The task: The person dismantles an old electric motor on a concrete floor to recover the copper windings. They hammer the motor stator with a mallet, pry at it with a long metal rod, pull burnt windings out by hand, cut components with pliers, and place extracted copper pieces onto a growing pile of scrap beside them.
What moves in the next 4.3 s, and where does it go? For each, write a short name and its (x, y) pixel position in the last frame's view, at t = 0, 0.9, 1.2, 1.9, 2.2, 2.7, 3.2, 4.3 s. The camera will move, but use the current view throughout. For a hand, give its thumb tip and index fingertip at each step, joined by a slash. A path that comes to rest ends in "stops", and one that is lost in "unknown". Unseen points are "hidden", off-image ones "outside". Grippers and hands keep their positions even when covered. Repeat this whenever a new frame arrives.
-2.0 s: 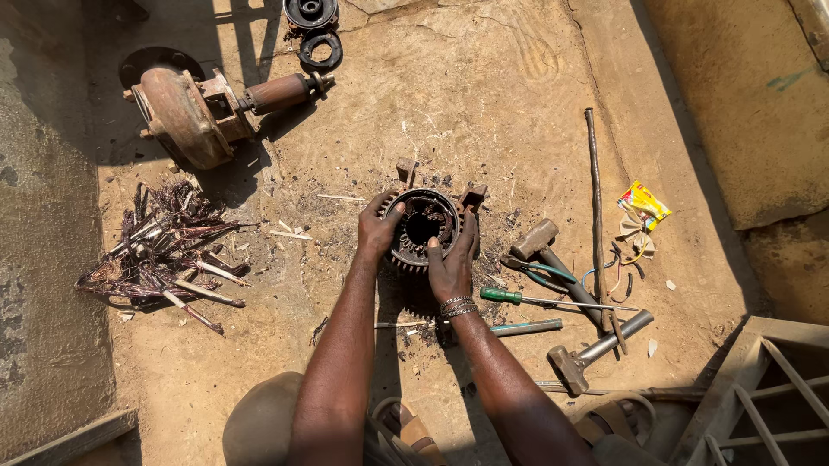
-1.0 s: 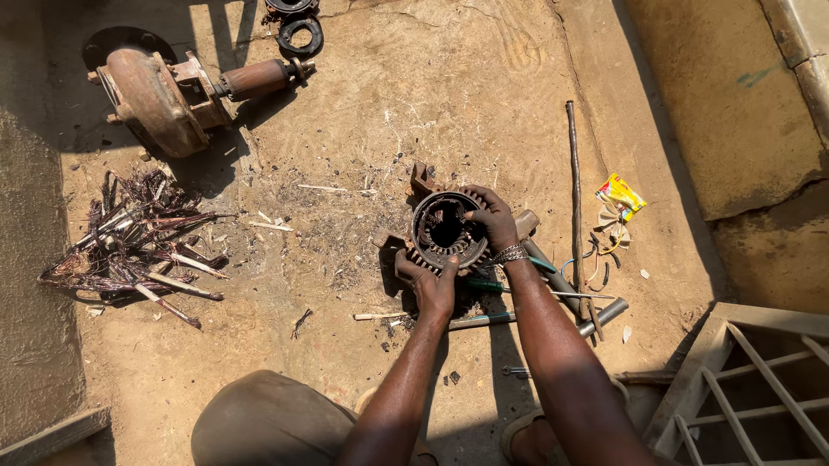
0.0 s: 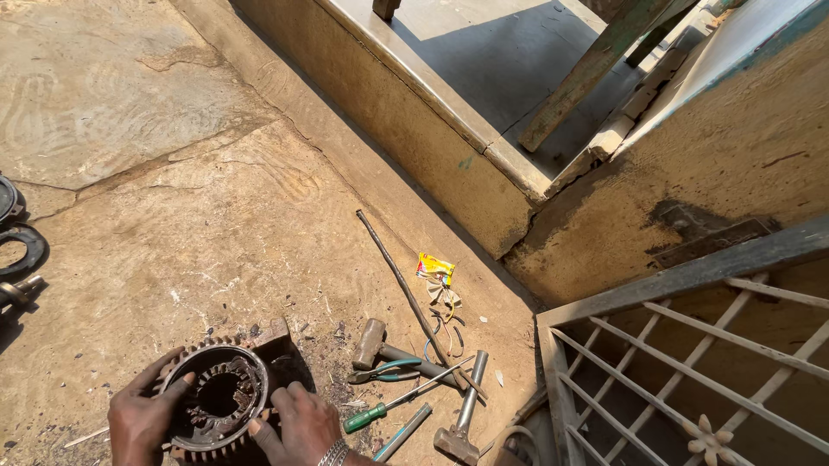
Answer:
finned motor stator housing: (220, 399) outside (189, 415) (213, 367) (256, 330) (253, 336) (252, 402) (227, 363)
left hand: (188, 382)/(173, 357) outside (137, 420)/(103, 418) (224, 327)/(201, 313) (255, 303)/(236, 283) (248, 312)/(207, 295) (232, 418)/(182, 440) (222, 315)/(198, 309)
right hand: (255, 416)/(280, 411) (169, 443)/(211, 422) (218, 376)/(246, 386) (246, 346)/(251, 318) (268, 300)/(283, 278) (274, 298)/(285, 273) (243, 355)/(243, 313) (339, 371)/(345, 359)

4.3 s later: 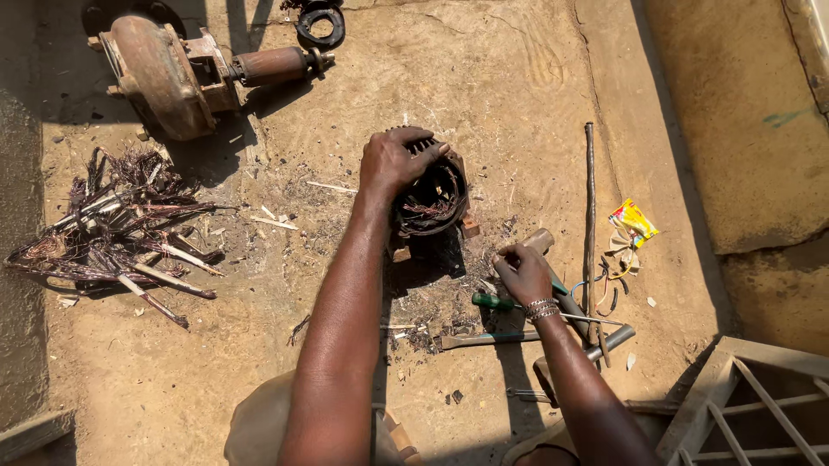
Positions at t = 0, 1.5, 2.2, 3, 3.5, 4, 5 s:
finned motor stator housing: (427, 192) (407, 174) (403, 179) (405, 185) (411, 179) (410, 175) (398, 182)
green-handled screwdriver: (525, 307) (502, 25) (482, 44) (448, 45) (429, 53) (381, 101) (435, 146)
left hand: (445, 150)/(428, 137) (373, 137)/(358, 144) (371, 140)/(355, 146) (369, 150)/(353, 147) (374, 145)/(360, 147) stops
right hand: (493, 257)/(502, 251) outside outside outside outside (389, 56)/(404, 80) (450, 140)/(444, 156)

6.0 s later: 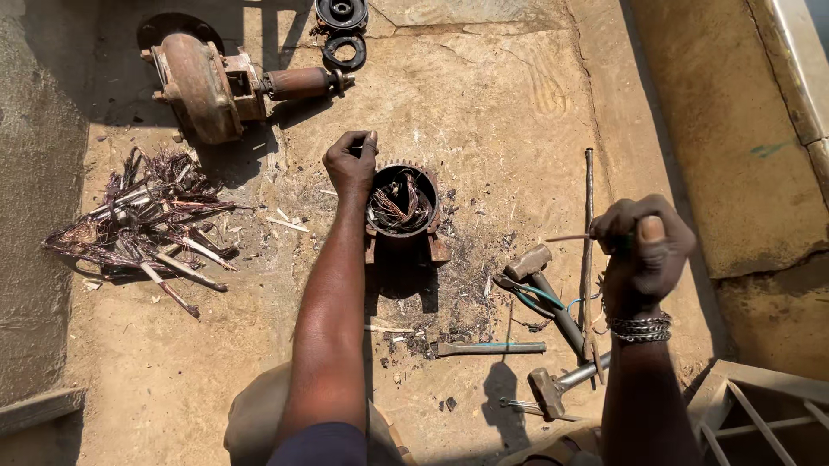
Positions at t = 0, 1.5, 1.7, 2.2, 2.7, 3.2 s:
finned motor stator housing: (403, 207) (468, 248) (465, 249) (397, 209) (363, 207) (373, 211)
green-handled screwdriver: (598, 236) (574, 299) stops
left hand: (376, 134)/(372, 135) (434, 177)/(410, 159) (417, 215)/(412, 227) (288, 203)/(280, 201) (344, 170)/(326, 167) (341, 175)/(319, 163)
right hand: (650, 221)/(618, 242) (523, 260)/(521, 237) (516, 245)/(504, 224) (370, 185)/(397, 172) (376, 178)/(377, 166) (575, 256)/(593, 258)

